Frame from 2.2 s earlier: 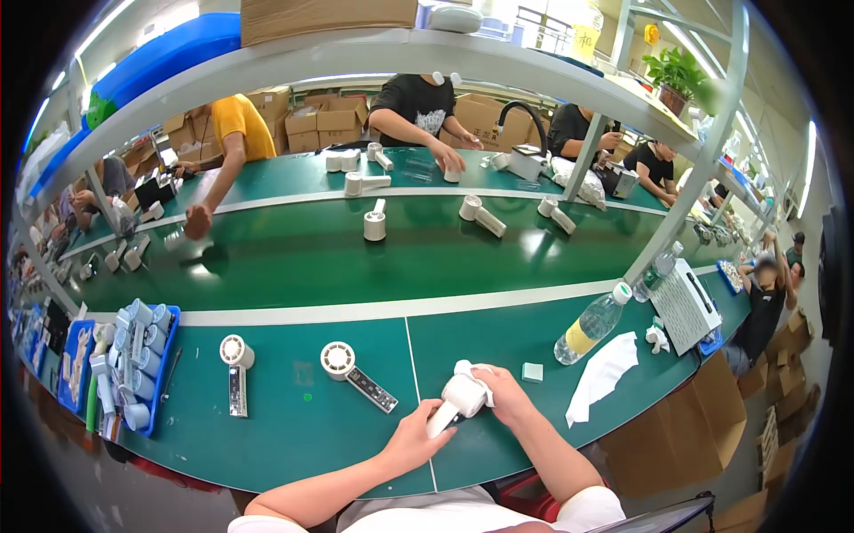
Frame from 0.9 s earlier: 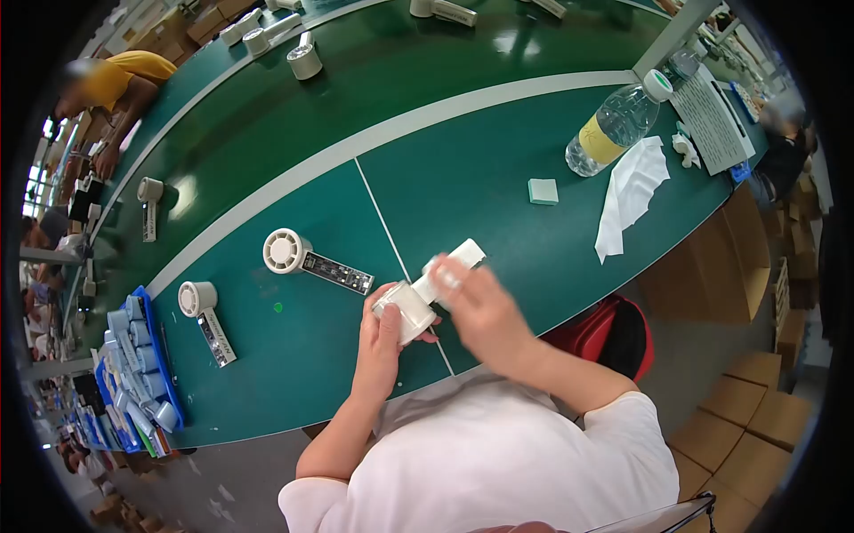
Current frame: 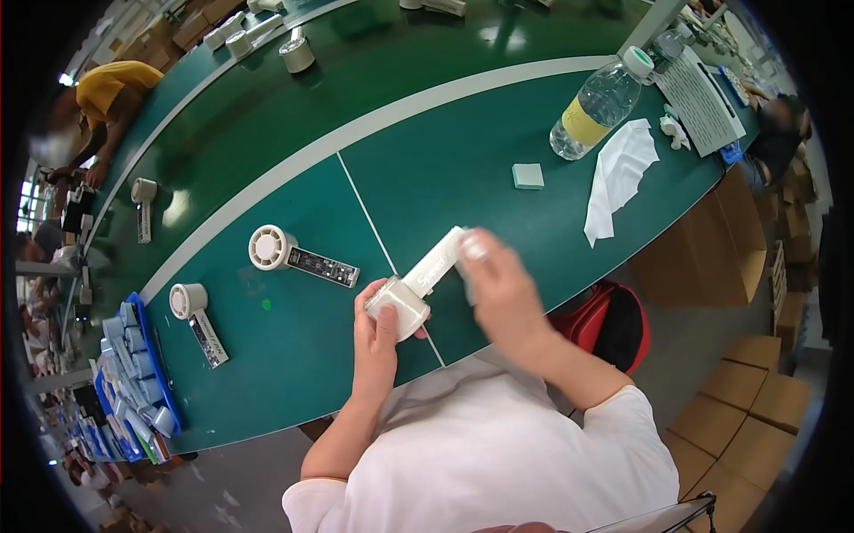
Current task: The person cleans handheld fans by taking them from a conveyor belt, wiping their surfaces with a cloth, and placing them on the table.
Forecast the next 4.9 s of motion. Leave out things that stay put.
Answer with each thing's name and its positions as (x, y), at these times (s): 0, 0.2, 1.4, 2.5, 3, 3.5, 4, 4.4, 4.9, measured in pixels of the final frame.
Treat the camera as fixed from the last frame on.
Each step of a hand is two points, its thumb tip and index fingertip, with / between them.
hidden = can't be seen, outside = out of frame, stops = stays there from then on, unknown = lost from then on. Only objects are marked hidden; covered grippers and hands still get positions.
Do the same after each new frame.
white handheld fan: (415, 286) (417, 287) (453, 280) (336, 232) (307, 217) (262, 62) (271, 66) stops
crumpled white cloth: (471, 253) (504, 247) (483, 225) (424, 196) (391, 248) (414, 200) (411, 199) (415, 198) (403, 205)
left hand: (390, 300)/(393, 283) (388, 300)/(389, 281) (424, 335)/(449, 329) (283, 280)/(306, 237) (294, 269)/(255, 219) (262, 65)/(249, 63) unknown
right hand: (482, 279)/(464, 252) (507, 269)/(489, 236) (491, 231)/(467, 215) (430, 196)/(406, 168) (399, 254)/(378, 250) (424, 201)/(408, 178) (423, 199)/(404, 178) (423, 198)/(408, 181) (412, 203)/(393, 187)

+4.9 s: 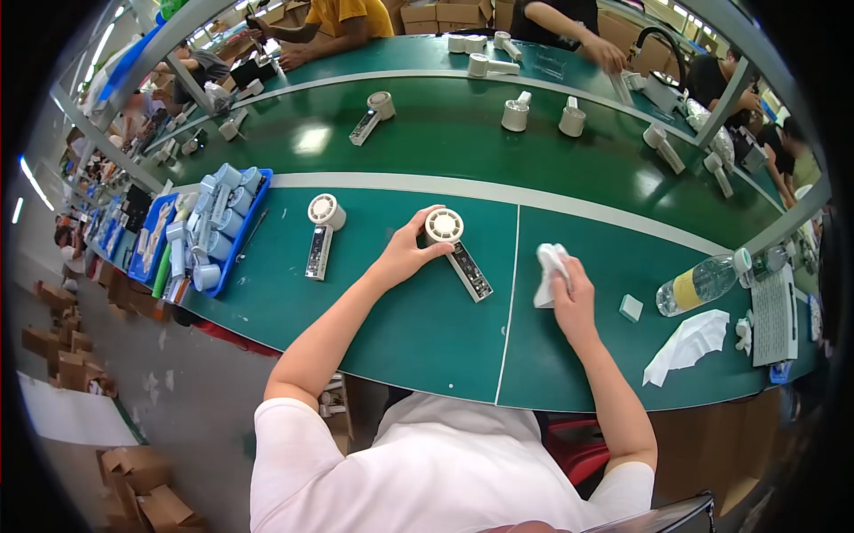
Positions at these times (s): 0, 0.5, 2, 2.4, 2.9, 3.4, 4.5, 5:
white handheld fan: (456, 249) (458, 247) (491, 288) (493, 289) (495, 288) (493, 292) hidden hidden
crumpled white cloth: (550, 272) (471, 212) (507, 294) (502, 300) (511, 334) (639, 279) hidden hidden
left hand: (451, 248)/(442, 207) (452, 250)/(439, 211) (485, 282)/(473, 273) stops
right hand: (557, 274)/(552, 256) (483, 219)/(467, 208) (511, 313)/(504, 278) (504, 326)/(498, 290) (518, 344)/(515, 309) (641, 295)/(659, 266) unknown

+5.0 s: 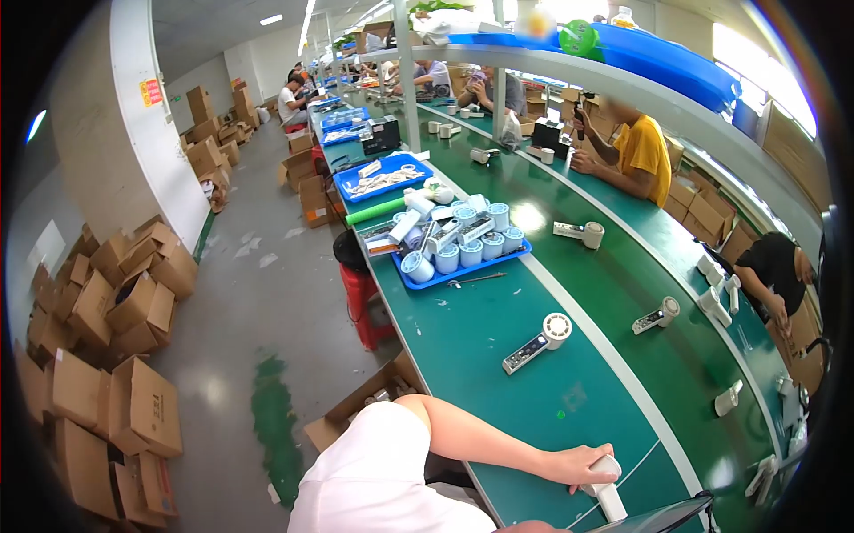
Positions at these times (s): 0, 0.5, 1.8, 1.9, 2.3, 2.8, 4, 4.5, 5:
crumpled white cloth: hidden hidden (613, 502) (620, 498) (616, 527) (623, 516) outside outside outside

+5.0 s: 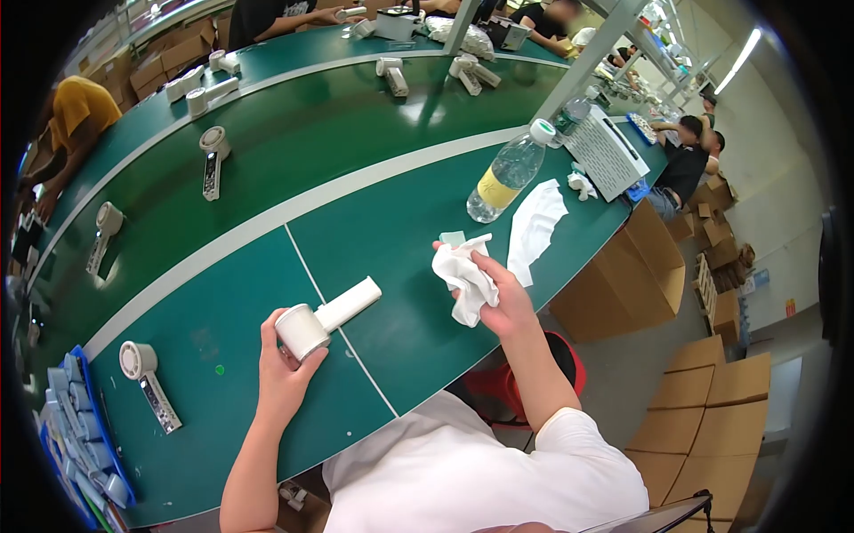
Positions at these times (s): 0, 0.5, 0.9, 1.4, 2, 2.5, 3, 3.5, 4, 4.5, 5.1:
crumpled white cloth: (466, 276) (589, 179) (548, 133) (536, 217) (548, 140) (484, 201) (345, 311) (347, 308) (343, 313) stops
clear plastic bottle with yellow label: (507, 175) (507, 175) (503, 175) (521, 167) (510, 168) (502, 157) stops
right hand: (477, 248)/(450, 246) (585, 169)/(588, 158) (545, 131)/(556, 111) (543, 189)/(534, 189) (547, 137)/(556, 114) (464, 195)/(466, 176) (350, 337)/(323, 310) stops

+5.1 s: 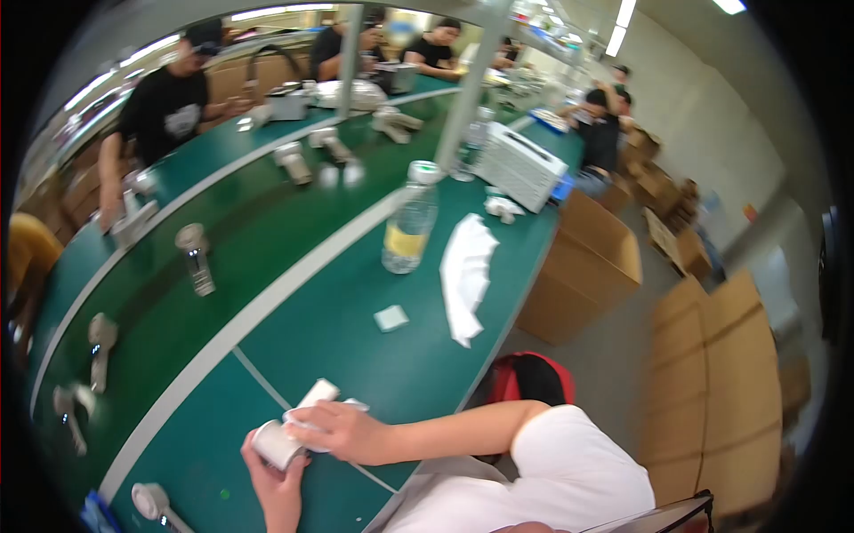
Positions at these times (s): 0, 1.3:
right hand: (323, 441)/(295, 428) (338, 423)/(304, 396)

